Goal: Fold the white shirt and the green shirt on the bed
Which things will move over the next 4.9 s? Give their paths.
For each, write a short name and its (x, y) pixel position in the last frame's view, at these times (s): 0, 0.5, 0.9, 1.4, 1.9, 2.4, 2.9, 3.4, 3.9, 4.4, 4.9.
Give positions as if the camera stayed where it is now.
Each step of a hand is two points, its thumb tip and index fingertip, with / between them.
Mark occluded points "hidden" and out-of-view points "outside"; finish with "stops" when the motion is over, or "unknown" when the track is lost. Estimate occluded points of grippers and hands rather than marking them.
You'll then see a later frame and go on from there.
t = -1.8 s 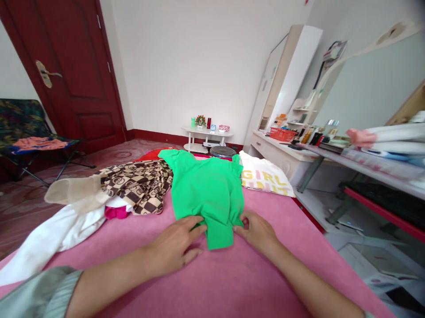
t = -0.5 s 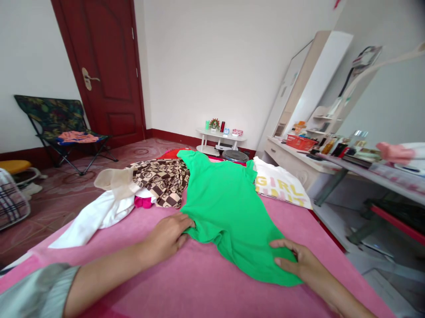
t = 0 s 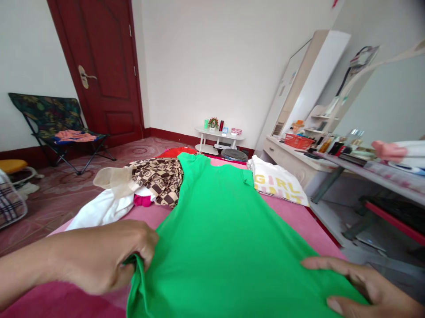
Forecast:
green short-sleeved shirt: (224, 215) (222, 227) (226, 223) (225, 217) (226, 220) (226, 217) (226, 220) (220, 215) (227, 227) (227, 226) (219, 220)

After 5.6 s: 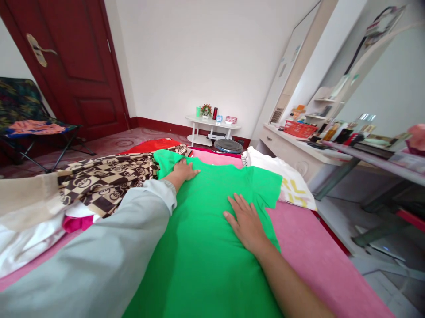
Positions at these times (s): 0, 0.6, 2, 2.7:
green short-sleeved shirt: (209, 231) (210, 234) (202, 260) (193, 269)
left hand: (200, 170)/(191, 164) (208, 172)/(203, 167) unknown
right hand: (226, 213)/(228, 199) (225, 213)/(228, 198) (262, 220)/(255, 214) (249, 270)/(257, 281)

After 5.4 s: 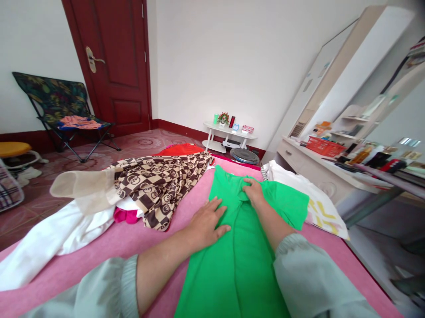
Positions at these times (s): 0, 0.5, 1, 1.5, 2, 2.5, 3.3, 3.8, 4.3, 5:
green short-sleeved shirt: (240, 240) (241, 238) (238, 236) (234, 234) (235, 233) (243, 236) (241, 279) (251, 279) (254, 282) outside
left hand: (231, 230)/(227, 208) (232, 230)/(228, 210) (231, 224)/(228, 211) (229, 217)/(228, 213) (229, 217)/(228, 213) (228, 217)/(228, 212) (221, 220)/(228, 217) (241, 220)/(234, 214) (244, 214)/(243, 217) outside
right hand: (243, 187)/(242, 179) (243, 179)/(239, 175) (239, 180)/(239, 178) (219, 170)/(223, 161) (222, 167)/(225, 165) (242, 174)/(245, 177) (249, 241)/(247, 233) outside outside unknown

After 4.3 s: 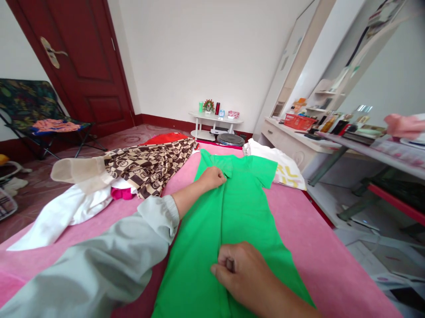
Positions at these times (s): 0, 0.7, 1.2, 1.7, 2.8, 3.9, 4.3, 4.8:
green short-sleeved shirt: (229, 223) (227, 233) (227, 227) (230, 214) (223, 234) (212, 210) (215, 202) (215, 200)
left hand: (223, 182)/(223, 184) (164, 256)/(177, 267) (178, 255)/(195, 266) (226, 192)/(225, 180) (218, 181)/(217, 169) (207, 169)/(210, 166) (209, 175)/(218, 172) (209, 175)/(218, 171)
right hand: (216, 269)/(222, 278) outside (244, 270)/(241, 280) (269, 173)/(277, 173) (267, 232)/(271, 229) (222, 267)/(219, 266) (229, 155)/(224, 153) (218, 162)/(214, 160)

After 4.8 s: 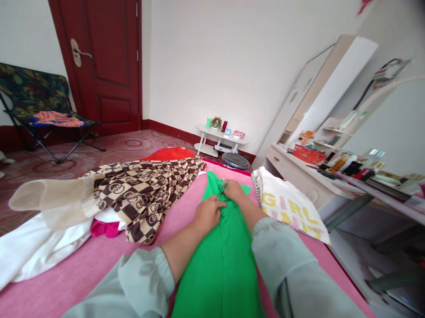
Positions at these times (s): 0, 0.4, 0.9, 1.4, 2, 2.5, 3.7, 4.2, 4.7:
green short-sleeved shirt: (220, 243) (220, 243) (221, 241) (221, 239) (221, 248) (221, 300) (234, 209) (226, 210) (230, 212)
left hand: (218, 210)/(228, 205) (217, 210)/(226, 201) (217, 209)/(224, 200) (219, 206)/(221, 200) (216, 204)/(218, 197) (217, 235)/(225, 220) (217, 185)/(214, 184) (213, 200)/(210, 189) (214, 217)/(207, 195)
right hand: (227, 190)/(222, 187) (225, 187)/(223, 181) (225, 180)/(223, 176) unknown

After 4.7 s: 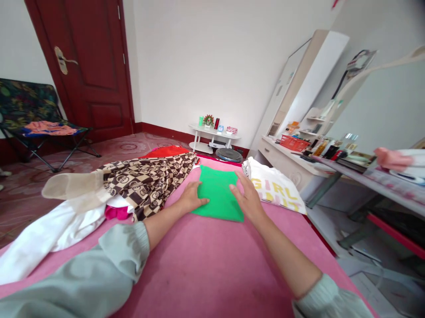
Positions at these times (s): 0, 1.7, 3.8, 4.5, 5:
green short-sleeved shirt: (220, 194) (214, 226) (222, 235) (223, 239) (222, 240)
left hand: (207, 200)/(201, 184) (249, 272)/(261, 270) (206, 182)/(207, 175) (223, 204)/(212, 190) (222, 198)/(224, 194)

